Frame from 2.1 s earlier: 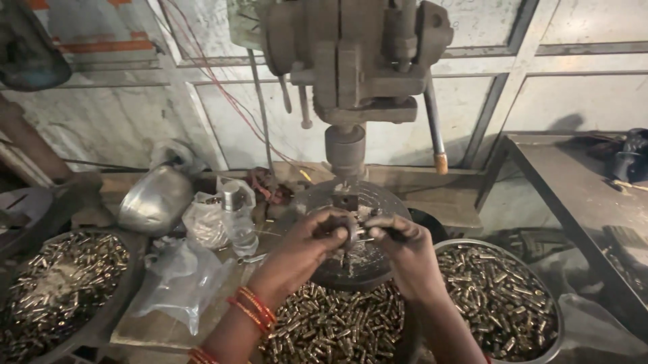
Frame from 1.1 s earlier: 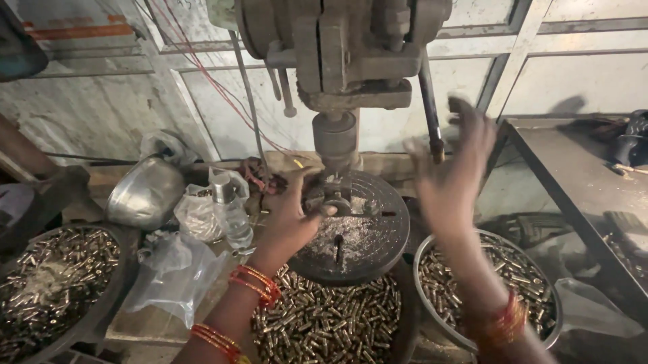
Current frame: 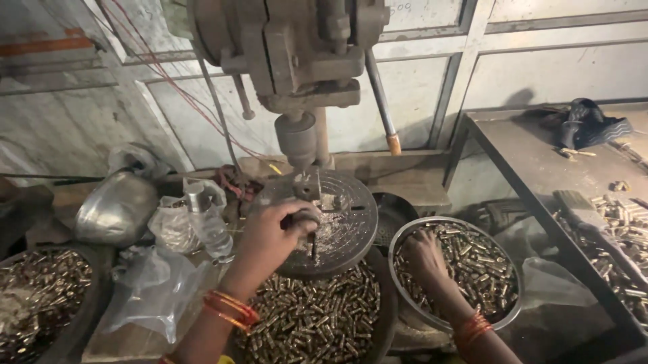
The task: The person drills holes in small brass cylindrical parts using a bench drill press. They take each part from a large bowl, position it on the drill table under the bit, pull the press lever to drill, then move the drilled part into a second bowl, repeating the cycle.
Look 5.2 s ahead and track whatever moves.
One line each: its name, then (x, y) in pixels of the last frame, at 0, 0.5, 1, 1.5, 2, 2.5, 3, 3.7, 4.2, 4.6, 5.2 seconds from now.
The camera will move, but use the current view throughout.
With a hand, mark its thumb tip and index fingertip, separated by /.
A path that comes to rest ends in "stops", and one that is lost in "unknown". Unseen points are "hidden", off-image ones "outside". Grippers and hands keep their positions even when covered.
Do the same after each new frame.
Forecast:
round metal holder jig: (305, 219) (308, 223) (305, 218) (306, 208) (309, 216) (308, 202) (296, 226) (292, 213) (307, 210) (313, 220) (304, 213)
drill press feed lever: (382, 103) (382, 103) (382, 103) (382, 103) (388, 82) (385, 109) (385, 109) (385, 109) (385, 109) (392, 87) (383, 106)
small brass cylindrical part: hidden (327, 217) (325, 215) (307, 196) hidden hidden hidden hidden hidden hidden hidden
left hand: (316, 226)/(318, 214) (305, 221)/(316, 209) (302, 222)/(313, 215) (302, 207)/(301, 201) (312, 222)/(290, 174) (317, 207)/(308, 188) (301, 229)/(304, 214) (301, 220)/(304, 205) (309, 217)/(289, 176) (317, 227)/(288, 184) (312, 213)/(309, 197)
right hand: (413, 248)/(410, 241) (340, 218)/(333, 210) (341, 220)/(332, 204) (351, 229)/(334, 215) (364, 80)/(385, 57) (382, 196)/(374, 183) (414, 225)/(413, 222) (339, 216)/(333, 207) (381, 155)/(400, 133) (368, 78)/(383, 58) (422, 238)/(418, 240)

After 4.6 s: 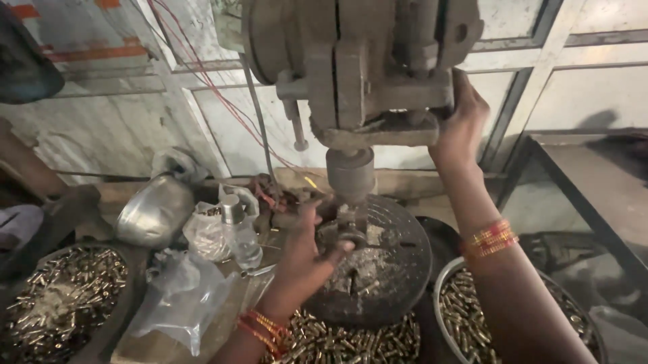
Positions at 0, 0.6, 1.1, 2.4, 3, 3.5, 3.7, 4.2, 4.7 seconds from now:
round metal holder jig: (350, 237) (342, 229) (331, 249) (342, 222) (348, 230) (342, 234) (336, 234) (324, 250) (352, 244)
drill press feed lever: (449, 99) (443, 122) (443, 122) (443, 122) (456, 95) (449, 121) (454, 128) stops
small brass cylindrical part: hidden hidden hidden hidden hidden hidden hidden (444, 249) (377, 233)
left hand: (354, 244)/(325, 196) (350, 230)/(348, 213) (335, 254)/(342, 245) (329, 252)/(345, 219) (352, 235)/(327, 185) (340, 233)/(329, 212) (345, 239)/(344, 218) (328, 257)/(338, 244) (350, 253)/(364, 230)
right hand: (420, 89)/(438, 67) (462, 261)/(458, 262) (434, 244)/(430, 232) (396, 248)/(382, 234) (433, 106)/(452, 73) (417, 169)/(410, 151) (446, 256)/(444, 258) (447, 250)/(446, 240) (387, 242)/(383, 233)

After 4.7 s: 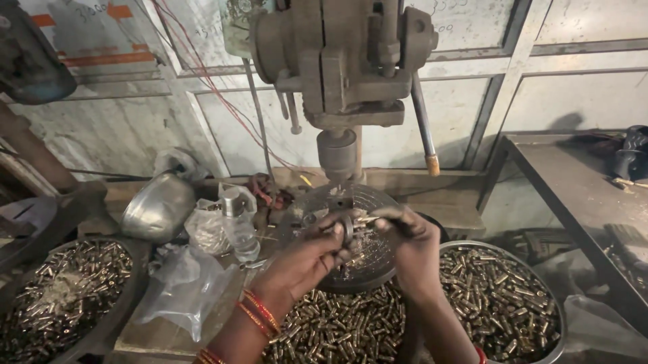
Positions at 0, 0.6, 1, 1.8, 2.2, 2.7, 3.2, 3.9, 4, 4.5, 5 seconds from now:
round metal holder jig: (344, 227) (328, 225) (337, 222) (339, 227) (327, 231) (344, 248) (333, 237) (334, 235) (338, 237) (334, 236) (332, 242)
drill press feed lever: (423, 123) (423, 123) (423, 123) (428, 123) (420, 134) (420, 134) (420, 134) (420, 134) (419, 116) (419, 129) (424, 138)
small brass cylindrical part: (366, 218) (339, 211) hidden hidden hidden hidden hidden hidden hidden hidden hidden
left hand: (343, 234)/(355, 216) (333, 223)/(336, 212) (341, 228)/(320, 184) (339, 229)/(321, 204) (336, 236)/(338, 223) (349, 249)/(359, 232) (342, 244)/(346, 233) (337, 238)/(320, 195) (334, 242)/(319, 197) (329, 234)/(313, 212) (346, 245)/(345, 232)
right hand: (374, 226)/(371, 218) (381, 238)/(368, 225) (404, 221)/(400, 211) (407, 151)/(411, 144) (443, 285)/(441, 278) (403, 251)/(399, 242) (373, 243)/(371, 231) (410, 147)/(439, 109) (409, 122)/(426, 94) (401, 161)/(399, 136) (424, 281)/(424, 270)

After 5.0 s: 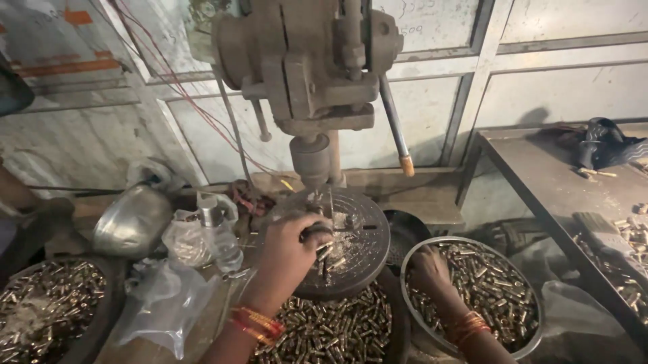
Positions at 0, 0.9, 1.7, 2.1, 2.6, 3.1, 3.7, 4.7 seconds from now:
round metal holder jig: (316, 232) (321, 241) (319, 225) (329, 236) (316, 224) (304, 243) (328, 240) (315, 232)
drill press feed lever: (395, 124) (395, 124) (395, 124) (409, 106) (398, 124) stops
small brass cylindrical part: hidden hidden hidden hidden hidden hidden (354, 229) (327, 216)
left hand: (330, 234)/(328, 221) (321, 241)/(330, 230) (322, 231)/(303, 187) (329, 242)/(306, 196) (327, 227)/(322, 208) (309, 248)/(315, 239) (330, 243)/(339, 223) (320, 231)/(319, 227)
right hand: (409, 268)/(408, 258) (346, 238)/(341, 230) (393, 155)/(427, 120) (393, 98)/(401, 79) (414, 234)/(415, 230) (441, 284)/(430, 259) (365, 227)/(360, 234) (365, 233)/(355, 223)

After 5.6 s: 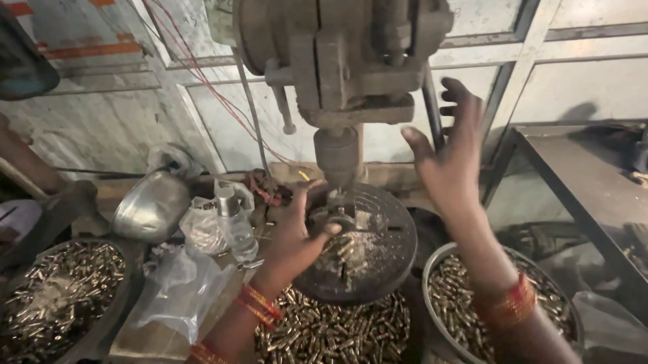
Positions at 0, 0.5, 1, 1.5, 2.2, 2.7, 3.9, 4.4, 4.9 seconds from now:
round metal holder jig: (340, 222) (336, 225) (330, 231) (327, 235) (333, 232) (337, 223) (336, 225) (326, 243) (356, 242)
drill press feed lever: (432, 113) (429, 86) (435, 118) stops
left hand: (345, 223)/(322, 181) (338, 227)/(305, 193) (341, 231)/(341, 218) (332, 240)/(340, 227) (339, 239)/(343, 231) (335, 226)/(315, 203) (346, 226)/(343, 209) (335, 249)/(331, 233) (359, 249)/(370, 242)
right hand: (405, 127)/(448, 82) (421, 102)/(425, 81) (445, 278)/(453, 276) (429, 246)/(428, 232) (379, 244)/(370, 214) (381, 244)/(370, 228) (462, 262)/(458, 262) (462, 299)/(452, 275) (452, 260)/(446, 252)

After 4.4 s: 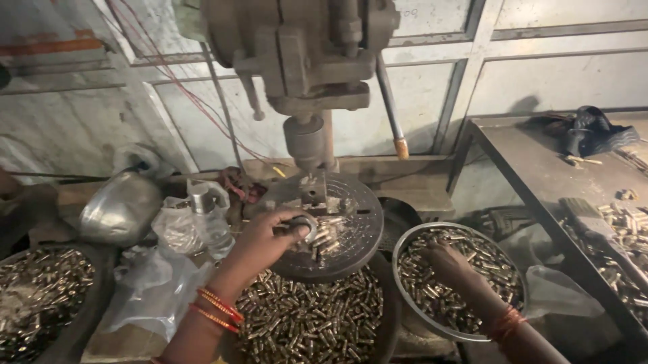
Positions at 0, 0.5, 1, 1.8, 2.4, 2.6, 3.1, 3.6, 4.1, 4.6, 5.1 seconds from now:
round metal holder jig: (301, 226) (326, 222) (330, 228) (306, 210) (315, 219) (313, 227) (301, 214) (301, 222) (308, 220) (290, 215) (302, 213)
drill press feed lever: (390, 107) (390, 107) (390, 107) (390, 107) (404, 82) (387, 74) (375, 111) stops
small brass cylindrical part: hidden (404, 233) (350, 226) hidden hidden hidden hidden hidden hidden hidden hidden
small brass cylindrical part: hidden hidden hidden hidden hidden hidden hidden hidden (325, 216) (302, 201) hidden
left hand: (309, 231)/(305, 218) (329, 226)/(340, 221) (332, 231)/(336, 225) (311, 208)/(285, 173) (316, 220)/(285, 174) (314, 229)/(287, 187) (308, 220)/(304, 200) (305, 227)/(310, 211) (307, 224)/(319, 207) (295, 218)/(297, 206) (300, 212)/(274, 188)
right hand: (427, 275)/(417, 255) (413, 235)/(408, 230) (363, 226)/(356, 223) (357, 234)/(341, 214) (383, 77)/(394, 67) (386, 70)/(400, 55) (407, 248)/(404, 247) (410, 236)/(409, 226) (337, 216)/(331, 207) (345, 223)/(332, 212) (361, 234)/(345, 220)

